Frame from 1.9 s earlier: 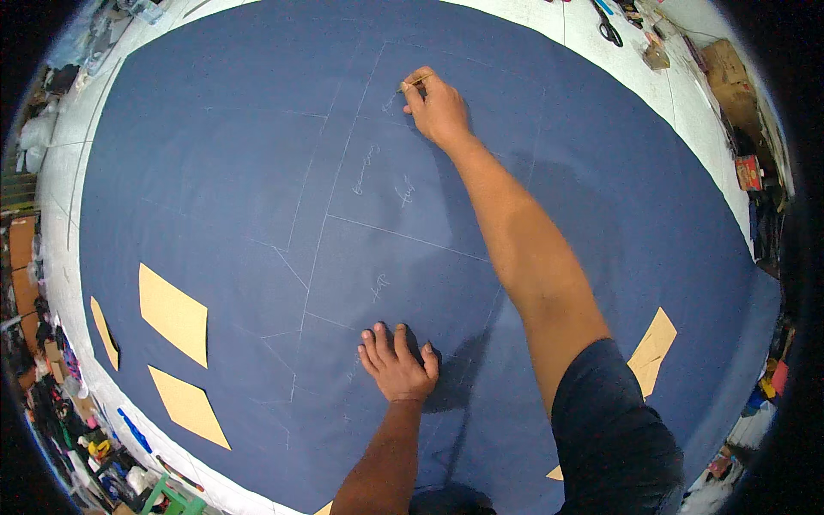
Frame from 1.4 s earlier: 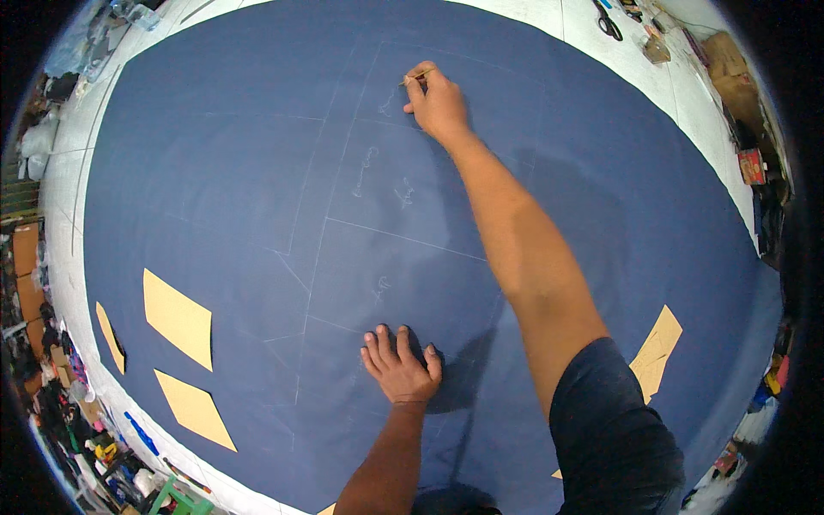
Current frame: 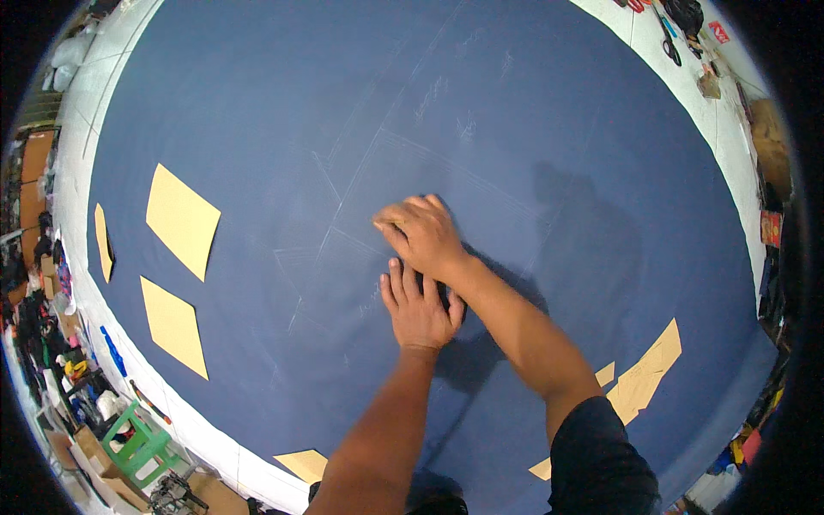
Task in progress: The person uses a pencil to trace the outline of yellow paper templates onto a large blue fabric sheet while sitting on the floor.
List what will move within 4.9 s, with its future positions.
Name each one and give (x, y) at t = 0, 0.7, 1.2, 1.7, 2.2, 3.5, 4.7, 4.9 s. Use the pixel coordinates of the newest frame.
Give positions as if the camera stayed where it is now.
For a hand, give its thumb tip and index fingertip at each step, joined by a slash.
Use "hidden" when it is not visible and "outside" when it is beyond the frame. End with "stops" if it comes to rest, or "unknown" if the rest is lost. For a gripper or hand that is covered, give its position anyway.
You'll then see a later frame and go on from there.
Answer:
thin pencil: (385, 224) (398, 205) (403, 197) (410, 191) (420, 188) hidden (364, 277) (364, 274)
left hand: (454, 290)/(426, 261) (454, 283)/(425, 256) (455, 283)/(425, 253) (453, 284)/(426, 254) (454, 284)/(427, 255) (265, 372)/(246, 368) stops
right hand: (384, 226)/(386, 223) (389, 213)/(392, 209) (395, 202)/(397, 197) (401, 194)/(404, 187) (409, 189)/(412, 185) (482, 311)/(485, 294) (351, 282)/(357, 272) (351, 278)/(358, 270)

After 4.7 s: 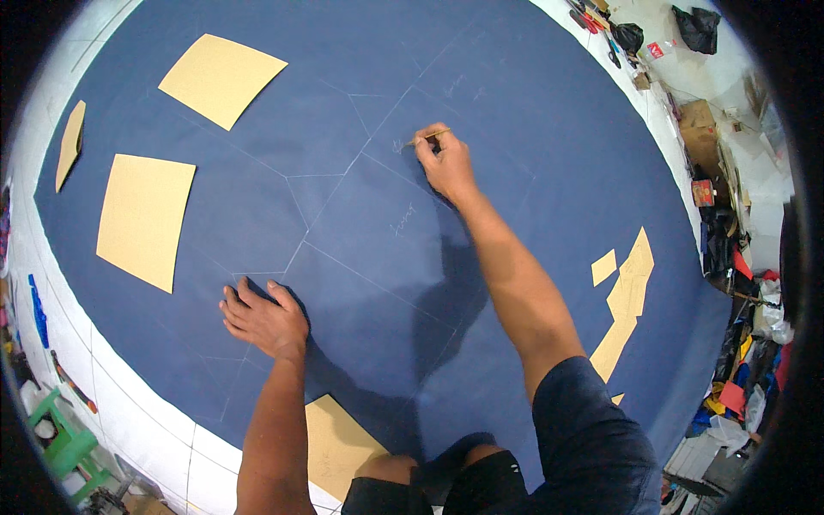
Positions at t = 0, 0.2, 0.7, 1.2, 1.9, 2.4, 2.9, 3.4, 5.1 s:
thin pencil: (429, 136) (429, 133) (434, 132) (436, 122) (379, 232) (368, 236) (374, 228) (378, 206) hidden
right hand: (416, 139)/(419, 135) (417, 135)/(420, 133) (423, 133)/(426, 131) (428, 123)/(430, 121) (376, 225)/(376, 218) (354, 243)/(355, 237) (362, 232)/(363, 226) (371, 212)/(374, 207) outside

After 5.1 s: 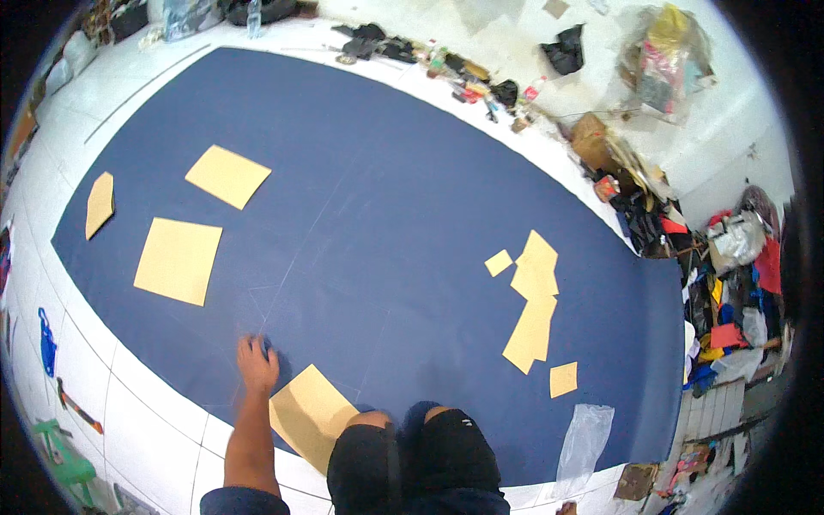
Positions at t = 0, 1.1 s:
left hand: (271, 352)/(259, 337) (319, 449)/(298, 421)
right hand: (558, 504)/(561, 503) (531, 505)/(533, 499)

